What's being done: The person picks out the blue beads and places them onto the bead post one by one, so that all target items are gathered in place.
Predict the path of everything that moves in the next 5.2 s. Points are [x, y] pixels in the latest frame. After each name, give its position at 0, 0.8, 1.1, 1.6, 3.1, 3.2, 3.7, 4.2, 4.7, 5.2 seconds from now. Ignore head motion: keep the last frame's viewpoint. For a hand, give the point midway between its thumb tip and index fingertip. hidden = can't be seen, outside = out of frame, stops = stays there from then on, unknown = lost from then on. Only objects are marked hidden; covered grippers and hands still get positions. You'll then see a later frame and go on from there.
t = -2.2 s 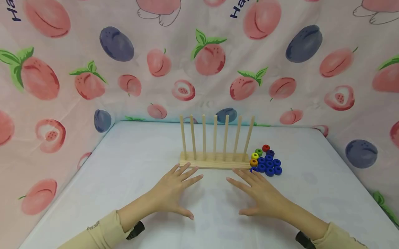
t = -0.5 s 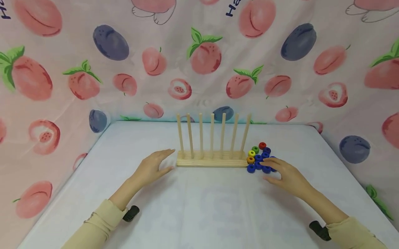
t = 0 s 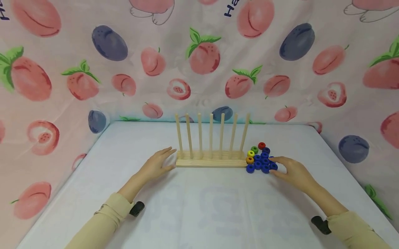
blue ring bead: [274, 167] [274, 167] [274, 167] [273, 167] [273, 163] [271, 163] [260, 162] [246, 159] [238, 157] [226, 151]
right hand: [271, 165] [277, 168] [276, 169] [274, 169] [271, 165] [271, 165] [260, 164] [247, 160] [238, 157] [227, 150]

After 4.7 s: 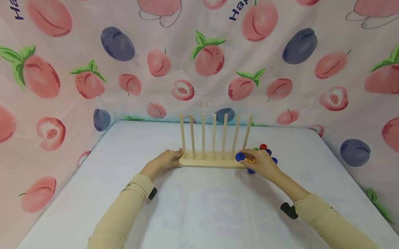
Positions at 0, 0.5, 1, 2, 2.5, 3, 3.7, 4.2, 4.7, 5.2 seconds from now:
blue ring bead: [240, 157] [228, 151] [216, 149] [198, 141] [192, 123] [192, 113] [191, 111] [190, 112] [191, 115] [191, 116]
right hand: [241, 157] [229, 150] [217, 149] [199, 142] [193, 124] [192, 113] stops

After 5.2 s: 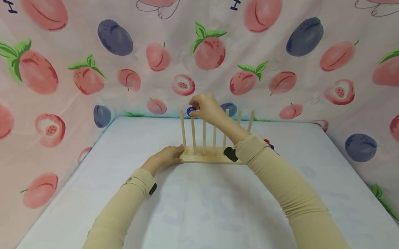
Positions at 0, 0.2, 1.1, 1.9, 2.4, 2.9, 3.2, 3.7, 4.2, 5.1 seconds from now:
blue ring bead: [191, 111] [191, 111] [195, 152] stops
right hand: [190, 110] [191, 109] [199, 113] [225, 139] [238, 144] [245, 154] [252, 159] [264, 160] [272, 165] [269, 167]

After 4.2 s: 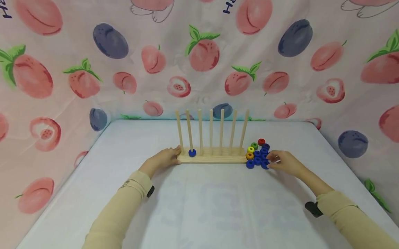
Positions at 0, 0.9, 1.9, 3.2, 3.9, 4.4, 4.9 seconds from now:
blue ring bead: [265, 165] [265, 164] [268, 165] [252, 162] [230, 162] [222, 153] [213, 146]
right hand: [267, 163] [265, 166] [268, 166] [251, 163] [231, 163] [221, 154] [213, 148]

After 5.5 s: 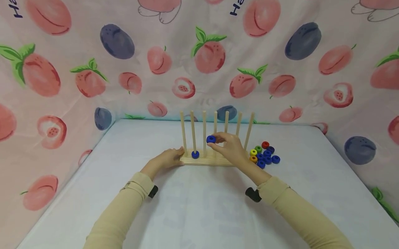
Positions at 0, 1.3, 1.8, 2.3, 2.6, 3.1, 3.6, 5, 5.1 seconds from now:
blue ring bead: [211, 140] [200, 123] [196, 117] [193, 113] [192, 112] [190, 109] [191, 109] [195, 151] [195, 151]
right hand: [211, 141] [199, 124] [196, 118] [194, 114] stops

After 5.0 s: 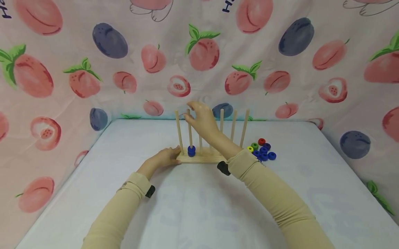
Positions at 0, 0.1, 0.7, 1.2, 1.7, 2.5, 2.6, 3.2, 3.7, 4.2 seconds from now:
right hand: [187, 110] [187, 110] [187, 112] [190, 109] [196, 118] [221, 139] [226, 141] [258, 143] [264, 141] [265, 142]

